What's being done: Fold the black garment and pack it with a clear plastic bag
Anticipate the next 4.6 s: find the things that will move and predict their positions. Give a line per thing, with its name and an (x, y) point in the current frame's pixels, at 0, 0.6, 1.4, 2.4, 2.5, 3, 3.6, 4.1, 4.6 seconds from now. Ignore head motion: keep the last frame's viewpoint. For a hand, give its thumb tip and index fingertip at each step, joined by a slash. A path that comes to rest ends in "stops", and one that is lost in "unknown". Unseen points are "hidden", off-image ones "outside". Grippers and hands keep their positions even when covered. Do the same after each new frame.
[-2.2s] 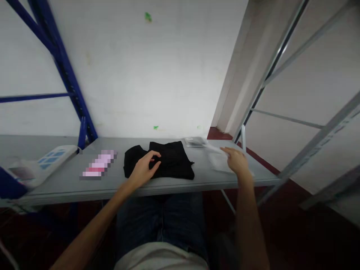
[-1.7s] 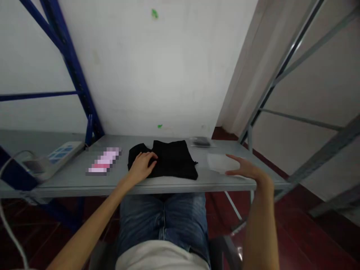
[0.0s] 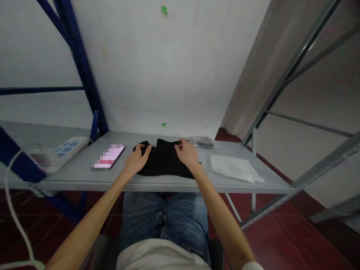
left hand: (150, 147)/(145, 147) (151, 150)/(146, 141) (153, 150)/(149, 145) (159, 158)/(155, 154) (157, 154)/(155, 154) (140, 151)/(134, 143) (137, 158)/(140, 157) (138, 155)/(143, 150) (139, 139)/(138, 141)
right hand: (176, 145)/(177, 143) (181, 151)/(184, 151) (186, 151)/(190, 147) (189, 153)/(189, 150) (189, 152)/(189, 149) (190, 154)/(190, 151) (197, 162)/(193, 159) (196, 162)/(192, 158) (193, 159)/(190, 156)

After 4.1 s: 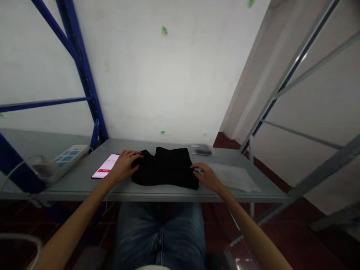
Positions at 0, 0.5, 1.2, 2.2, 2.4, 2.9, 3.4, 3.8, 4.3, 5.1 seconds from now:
left hand: (138, 165)/(143, 160) (139, 148)/(138, 150) (148, 156)/(149, 156) (163, 147)/(165, 145) (162, 157)/(167, 154) (159, 153)/(161, 149) (160, 156)/(162, 151) (160, 156)/(159, 151) (161, 157)/(161, 150) (183, 183)/(186, 171)
right hand: (195, 172)/(190, 168) (192, 169)/(189, 165) (190, 167)/(188, 166) (177, 150)/(180, 142) (164, 152)/(161, 147) (175, 157)/(176, 152) (182, 156)/(182, 149) (179, 158)/(181, 152) (183, 156)/(183, 149) (198, 156)/(196, 154)

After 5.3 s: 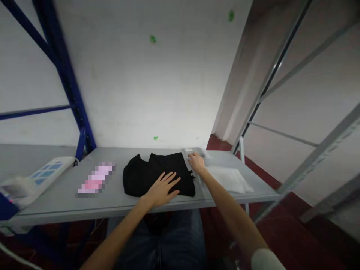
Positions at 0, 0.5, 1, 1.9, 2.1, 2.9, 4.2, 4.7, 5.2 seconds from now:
clear plastic bag with label: (196, 154) (182, 153) (174, 168) (168, 168) (166, 167) (162, 170) (153, 154) (164, 165) (162, 168)
left hand: (179, 193)/(181, 180) (161, 171)/(159, 162) (161, 178)/(166, 172) (150, 169)/(155, 167) (149, 168)/(153, 167) (155, 175)/(159, 172) (132, 159)/(130, 161) (152, 169)/(148, 161) (167, 181)/(169, 179)
right hand: (189, 160)/(188, 157) (180, 154)/(178, 153) (165, 179)/(163, 178) (186, 165)/(184, 166) (188, 165)/(186, 166) (169, 178)/(165, 170) (184, 172)/(177, 170) (183, 169)/(180, 166) (171, 179)/(164, 177)

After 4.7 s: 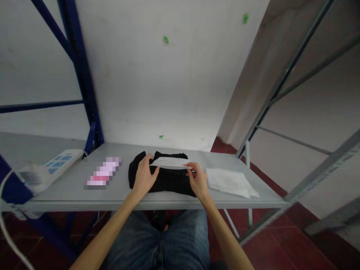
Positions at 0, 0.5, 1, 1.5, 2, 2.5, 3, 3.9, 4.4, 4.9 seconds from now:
clear plastic bag with label: (170, 163) (169, 165) (174, 163) (173, 162) (174, 163) (177, 163) (185, 165) (227, 177) (232, 180) (232, 180)
left hand: (158, 166)/(155, 158) (173, 178)/(175, 177) (171, 179)/(176, 173) (169, 181)/(174, 179) (172, 179)/(175, 175) (175, 174)/(177, 173) (172, 170)/(172, 170) (182, 173)/(184, 169) (165, 176)/(165, 166) (165, 174)/(165, 166)
right hand: (188, 168)/(185, 165) (176, 177)/(170, 174) (179, 177)/(174, 175) (177, 177)/(169, 177) (177, 175)/(172, 174) (180, 172)/(175, 173) (191, 166)/(187, 167) (243, 183)/(244, 182) (183, 154)/(179, 151) (181, 164)/(183, 169)

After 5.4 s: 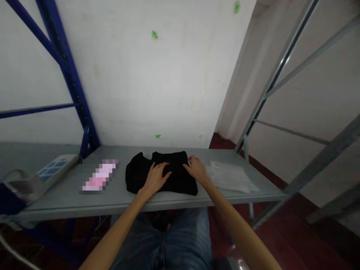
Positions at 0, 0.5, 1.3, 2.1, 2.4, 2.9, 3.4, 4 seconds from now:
left hand: (170, 171)/(170, 165) (147, 162)/(145, 160) (136, 159)/(137, 158) (135, 157)/(136, 151) (151, 165)/(149, 166) (145, 189)/(150, 183) (143, 184)/(145, 185) (135, 169)/(137, 169)
right hand: (184, 164)/(187, 160) (165, 155)/(164, 160) (186, 163)/(189, 169) (188, 161)/(190, 163) (188, 161)/(188, 160) (199, 189)/(194, 186) (191, 190)/(183, 189) (194, 178)/(188, 174)

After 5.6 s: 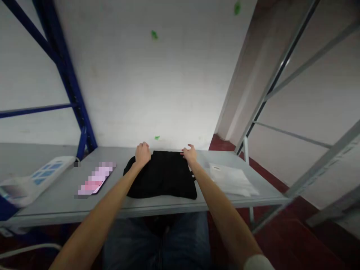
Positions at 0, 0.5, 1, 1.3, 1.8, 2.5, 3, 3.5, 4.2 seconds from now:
left hand: (150, 147)/(152, 147) (163, 167)/(167, 161) unknown
right hand: (183, 147)/(182, 144) (156, 158)/(155, 149) (156, 156)/(156, 151) (160, 161)/(162, 155) (174, 159)/(175, 154) (177, 175)/(177, 165) (181, 178)/(183, 169) stops

